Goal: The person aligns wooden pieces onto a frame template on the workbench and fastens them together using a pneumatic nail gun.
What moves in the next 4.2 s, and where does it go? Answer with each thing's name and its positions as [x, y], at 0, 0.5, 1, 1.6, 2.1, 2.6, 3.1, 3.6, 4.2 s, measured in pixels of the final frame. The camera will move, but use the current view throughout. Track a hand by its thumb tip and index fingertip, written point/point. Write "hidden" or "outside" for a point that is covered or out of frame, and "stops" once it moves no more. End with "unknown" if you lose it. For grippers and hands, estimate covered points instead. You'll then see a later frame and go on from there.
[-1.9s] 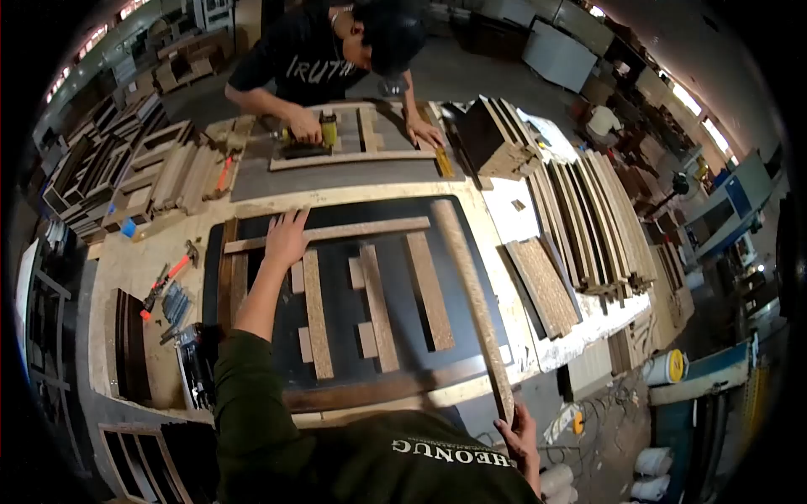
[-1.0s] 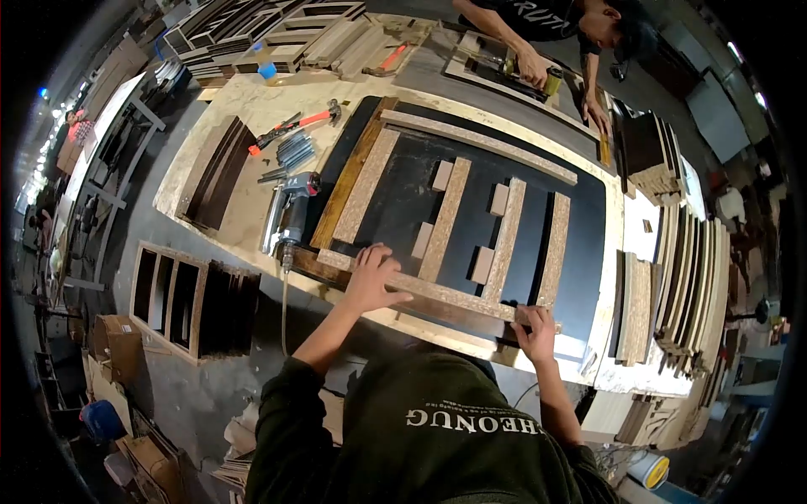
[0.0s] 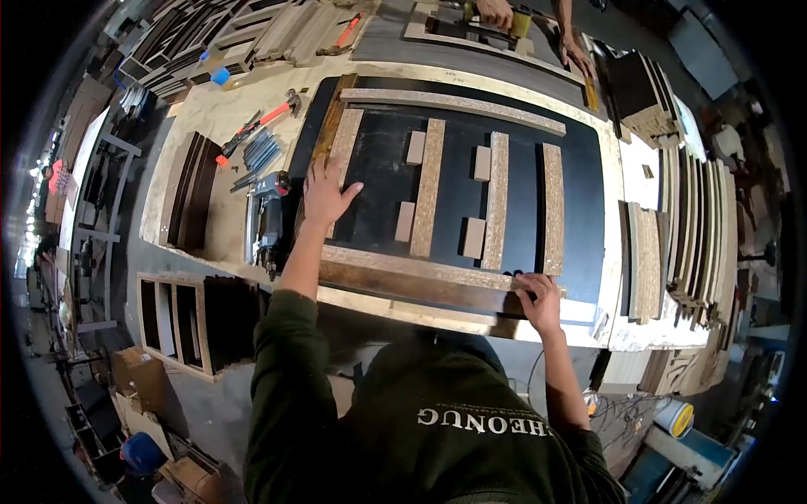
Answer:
long particleboard strip: [435, 271] [432, 287] [451, 282] stops
pneumatic nail gun: [267, 217] [267, 217] [271, 204] [225, 230] [284, 247] [286, 246] [288, 244] [294, 247] [264, 228]
short particleboard slat: [340, 161] [335, 170] [334, 183] [337, 172] stops
left hand: [353, 185]/[338, 160] [339, 207]/[334, 178] [281, 228]/[260, 207] [221, 234]/[221, 227] [277, 255]/[274, 235] [278, 256]/[273, 232] [281, 255]/[280, 240] [287, 257]/[287, 237] [272, 249]/[269, 226]
right hand: [521, 292]/[521, 278] [497, 284]/[501, 269] [327, 263]/[334, 216] [328, 261]/[331, 214] [334, 262]/[335, 216] unknown

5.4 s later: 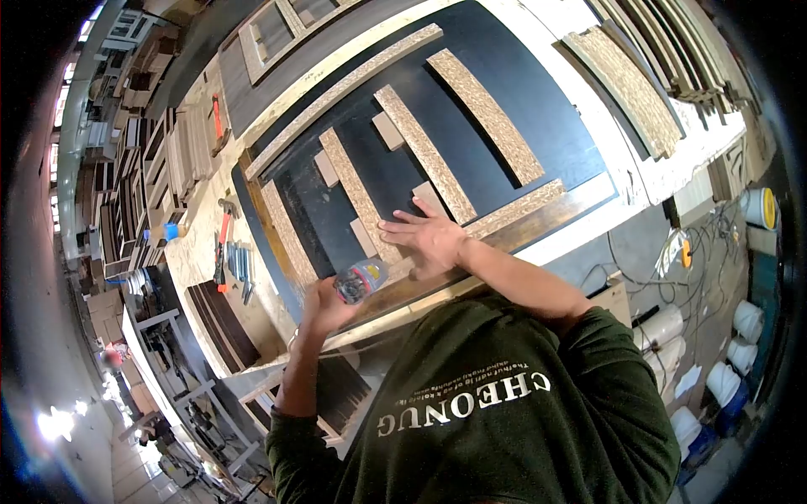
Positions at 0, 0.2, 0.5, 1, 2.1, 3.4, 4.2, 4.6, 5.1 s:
pneumatic nail gun: [359, 281] [360, 284] [364, 283] [351, 293] [362, 284] [405, 254] [430, 247] [435, 244] [444, 241]
left hand: [366, 296]/[357, 282] [364, 296]/[355, 283] [368, 298]/[362, 283] [354, 306]/[345, 292] [369, 302]/[360, 284] [417, 279]/[399, 261] [433, 262]/[429, 246] [440, 261]/[435, 246] [450, 257]/[443, 240]

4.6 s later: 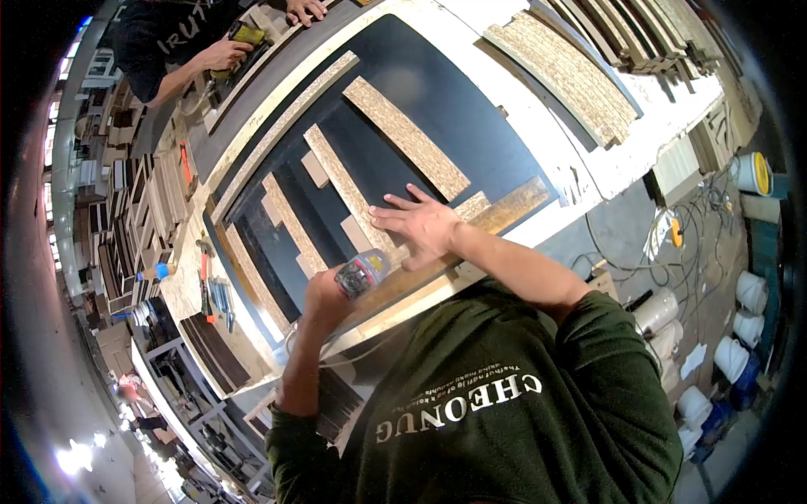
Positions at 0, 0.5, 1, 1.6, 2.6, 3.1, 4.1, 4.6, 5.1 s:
pneumatic nail gun: [361, 273] [366, 271] [350, 260] [360, 245] [360, 245] [360, 245] [356, 234] [437, 222] [440, 226]
left hand: [362, 291]/[357, 277] [368, 288]/[362, 272] [362, 275]/[342, 262] [453, 150]/[407, 131] [454, 157]/[418, 124] [458, 157]/[418, 125] [372, 251]/[343, 228] [443, 239]/[425, 222] [446, 246]/[430, 223]

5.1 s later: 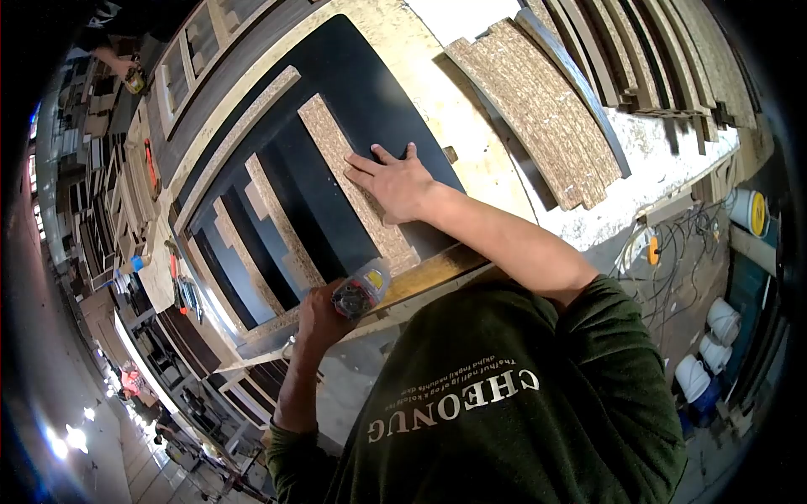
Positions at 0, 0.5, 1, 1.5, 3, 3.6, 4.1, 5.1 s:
pneumatic nail gun: [361, 290] [367, 286] [372, 285] [347, 353] [231, 389] [213, 386] [201, 386] [225, 365]
left hand: [364, 311]/[353, 285] [367, 308]/[358, 284] [378, 305]/[363, 281] [358, 356]/[343, 338] [254, 399]/[251, 396] [239, 400]/[238, 400] [220, 394]/[215, 393] [230, 384]/[228, 377]
right hand: [389, 216]/[353, 171] [390, 218]/[352, 170] [389, 219]/[352, 170] [395, 228]/[360, 197] [243, 407]/[248, 406] [220, 401]/[226, 400] [213, 396]/[219, 394] [208, 352]/[218, 347]

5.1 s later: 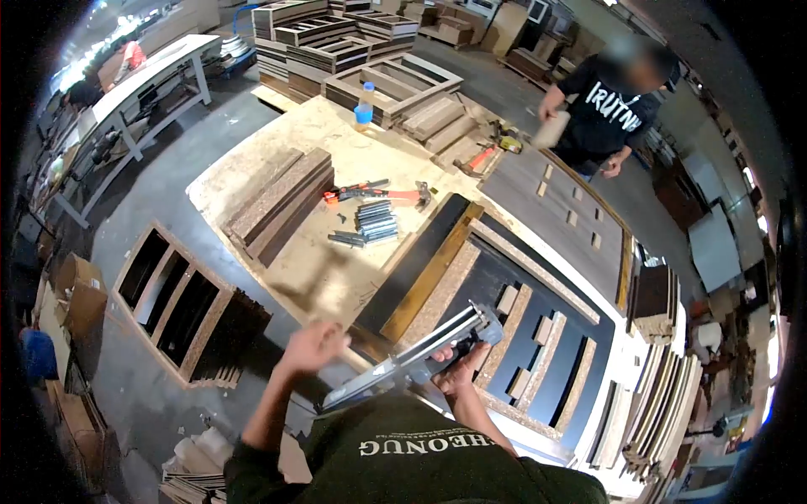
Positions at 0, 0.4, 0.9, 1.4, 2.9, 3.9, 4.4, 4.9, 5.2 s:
pneumatic nail gun: [429, 353] [445, 352] [445, 350] [408, 342] [425, 363] [403, 375] [406, 364] [375, 358] [319, 392]
strip of metal staples: [347, 237] [355, 239] [354, 234] [400, 325] hidden hidden hidden hidden hidden
left hand: [345, 344]/[336, 329] [348, 246]/[344, 239] [346, 241]/[343, 236] [380, 355]/[380, 333] [393, 393]/[386, 389] [247, 457]/[322, 414] [275, 445]/[320, 403] [319, 384]/[299, 352] [334, 409]/[322, 378]
right hand: [489, 345]/[447, 337] [498, 351]/[462, 347] [497, 350]/[461, 352] [457, 325]/[408, 329] [455, 351]/[414, 356] [467, 333]/[425, 345] [453, 334]/[425, 353] [366, 379]/[358, 372] [340, 448]/[329, 419]

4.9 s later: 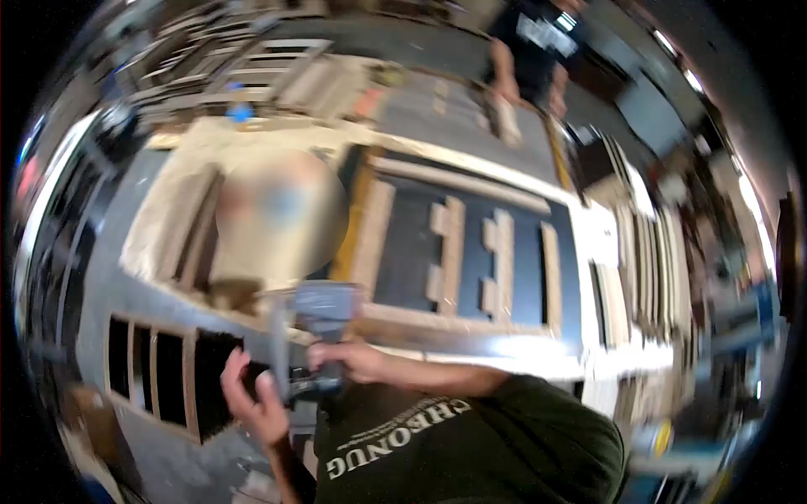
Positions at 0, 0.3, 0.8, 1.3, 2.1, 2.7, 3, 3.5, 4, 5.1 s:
pneumatic nail gun: [315, 328] [285, 384] [450, 375] [564, 330] [563, 324] [514, 351] [443, 376] [213, 289] [257, 266] [259, 260]
left hand: [265, 374]/[237, 352] [305, 395]/[282, 370] [450, 390]/[434, 379] [560, 347]/[551, 331] [560, 334]/[557, 323] [517, 361]/[512, 353] [455, 392]/[447, 388] [222, 302]/[212, 289] [263, 285]/[249, 269] [380, 250]/[359, 224]
right hand: [314, 352]/[308, 349] [330, 431]/[304, 406] [566, 341]/[575, 316] [569, 341]/[573, 315] [567, 338]/[567, 320] [573, 334]/[573, 315] [558, 343]/[570, 315] [544, 337]/[552, 326] [547, 334]/[558, 325] [436, 184]/[440, 174]

